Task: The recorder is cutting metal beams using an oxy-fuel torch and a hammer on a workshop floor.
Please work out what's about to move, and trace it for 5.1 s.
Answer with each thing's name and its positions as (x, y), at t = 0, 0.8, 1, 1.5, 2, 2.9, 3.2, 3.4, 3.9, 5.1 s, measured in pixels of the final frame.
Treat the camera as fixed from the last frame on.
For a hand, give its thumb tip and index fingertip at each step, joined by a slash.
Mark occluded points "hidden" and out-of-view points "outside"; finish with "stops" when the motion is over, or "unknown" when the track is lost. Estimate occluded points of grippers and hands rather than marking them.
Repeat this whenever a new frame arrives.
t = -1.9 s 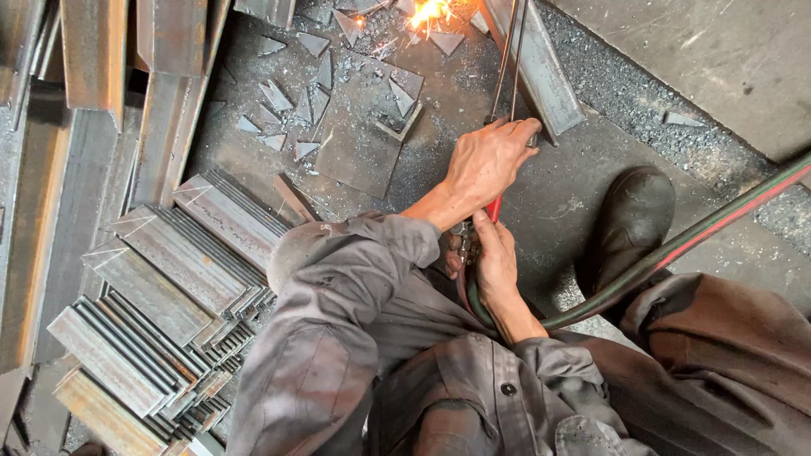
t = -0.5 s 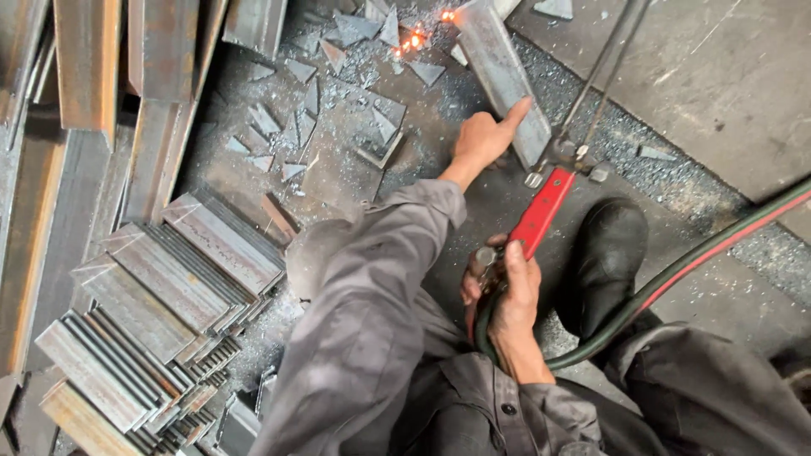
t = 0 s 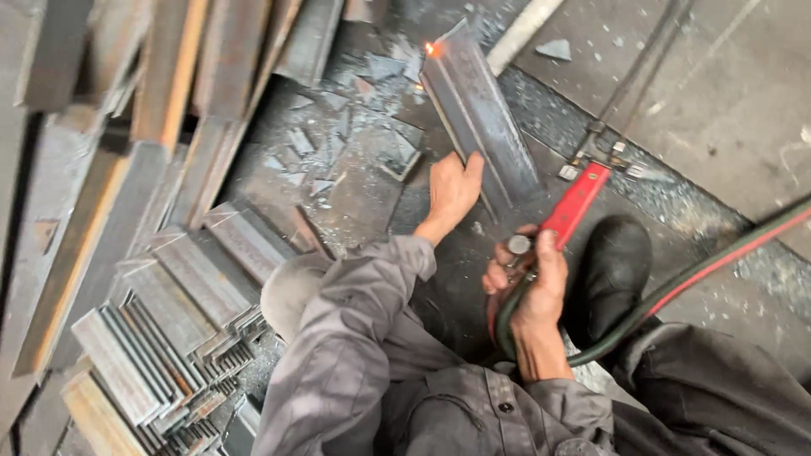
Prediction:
red-handled oxy-fuel cutting torch: (596, 165) (490, 205) (484, 221) (484, 237) (484, 249) (521, 191) (520, 195) (523, 192) (532, 195) (714, 239)
short steel angle iron with trimmed end: (482, 120) (242, 270) (252, 330) outside (280, 402) stops
short gray chalk-marked steel angle iron: (218, 272) (218, 272) (218, 272) (218, 272) (218, 272) (247, 263) (237, 273) (258, 242) (393, 195) (402, 207)
rusty steel guide bar with handle: (312, 234) (312, 234) (312, 234) (312, 234) (312, 234) (312, 234) (312, 234) (312, 234) (312, 234) (350, 297)
left hand: (475, 153)/(465, 167) (254, 315)/(236, 316) (284, 362)/(280, 380) outside (314, 351)/(295, 356) (282, 279)/(252, 284) (259, 301)/(237, 307) (321, 301)/(297, 299) (427, 251)/(405, 239) (335, 312)/(337, 308)
right hand: (554, 235)/(523, 234) (495, 281)/(474, 287) (492, 278)/(478, 282) (493, 286)/(484, 296) (500, 267)/(490, 276) (524, 276)/(505, 281) (523, 278)/(504, 284) (528, 274)/(509, 284) (530, 281)/(507, 283) (702, 348)/(626, 333)

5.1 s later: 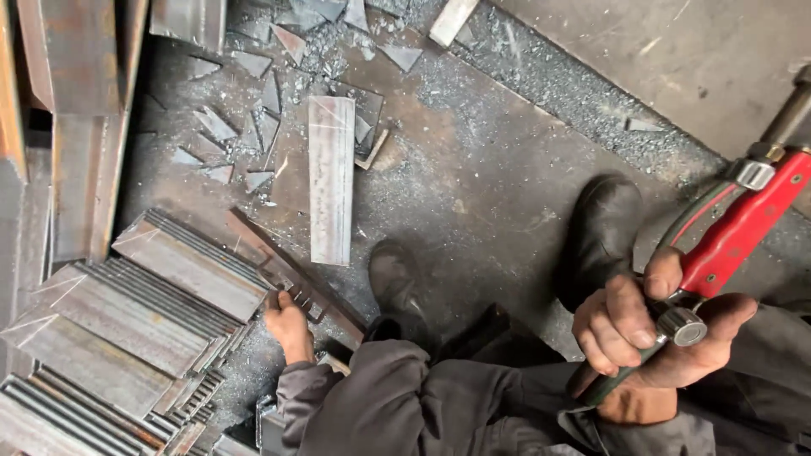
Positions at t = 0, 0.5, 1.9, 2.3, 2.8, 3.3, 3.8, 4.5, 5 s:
red-handled oxy-fuel cutting torch: (779, 177) (674, 227) (542, 184) (530, 187) (525, 193) (521, 199) (497, 189) (490, 190) (464, 212)
rusty steel guide bar with handle: (299, 279) (284, 279) (348, 134) (352, 135) (355, 135) (354, 133) (351, 121) (346, 119) (350, 111)
left hand: (283, 292)/(285, 287) (264, 287)/(275, 283) (307, 116)/(323, 112) (332, 132)/(341, 133) (331, 133)/(341, 134) (333, 131)/(340, 132) (329, 116)/(324, 116) (316, 104)/(326, 105) (296, 123)/(295, 119)
right hand: (754, 310)/(664, 303) (701, 272)/(626, 277) (541, 284)/(509, 269) (532, 283)/(503, 268) (528, 287)/(501, 272) (523, 290)/(497, 273) (533, 255)/(507, 240) (520, 253)/(502, 241) (502, 261)/(492, 250)

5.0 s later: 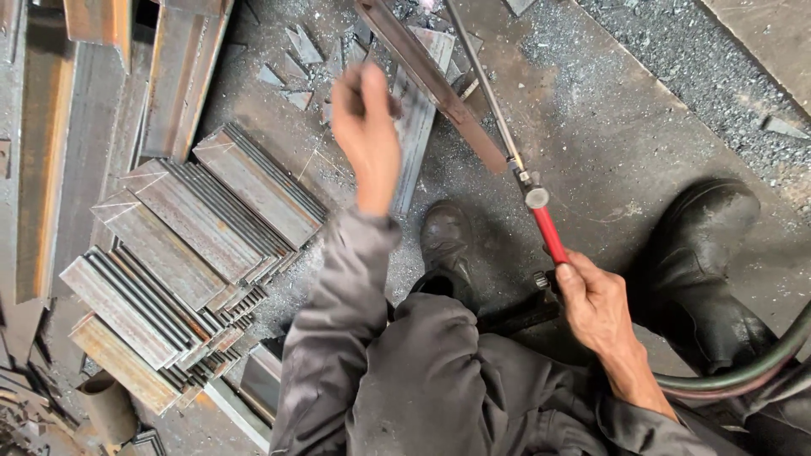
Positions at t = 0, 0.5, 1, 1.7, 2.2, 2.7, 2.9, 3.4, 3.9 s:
red-handled oxy-fuel cutting torch: (536, 203) (513, 211) (509, 216) (508, 211) stops
left hand: (373, 74)/(374, 68) (521, 252)/(510, 193) (518, 231)/(508, 192) (511, 215)/(505, 189) (511, 214)/(503, 189) (511, 213)/(502, 188) (508, 213)/(501, 188) stops
right hand: (563, 268)/(555, 251) (545, 275)/(547, 257) (537, 278)/(543, 257) (532, 275)/(539, 252) (532, 275)/(541, 249) stops

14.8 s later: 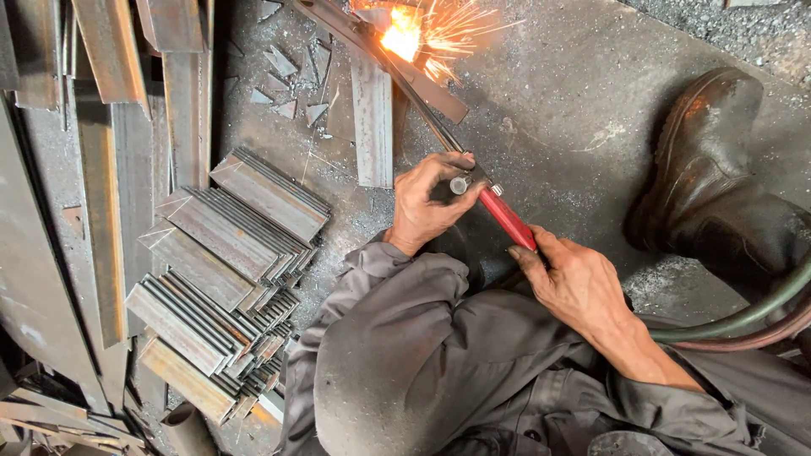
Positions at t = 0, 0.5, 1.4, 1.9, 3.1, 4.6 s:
red-handled oxy-fuel cutting torch: (479, 185) (482, 186) (479, 189) (479, 179) (452, 172) (452, 170)
left hand: (484, 185)/(459, 176) (485, 184)/(461, 177) (482, 189)/(455, 181) (466, 187)/(454, 158) (439, 173)/(431, 154) (447, 171)/(429, 159)
right hand: (515, 253)/(527, 229) (516, 254)/(528, 230) (515, 255)/(525, 232) (520, 237)/(526, 216) (495, 229)/(500, 204) (488, 231)/(499, 201)

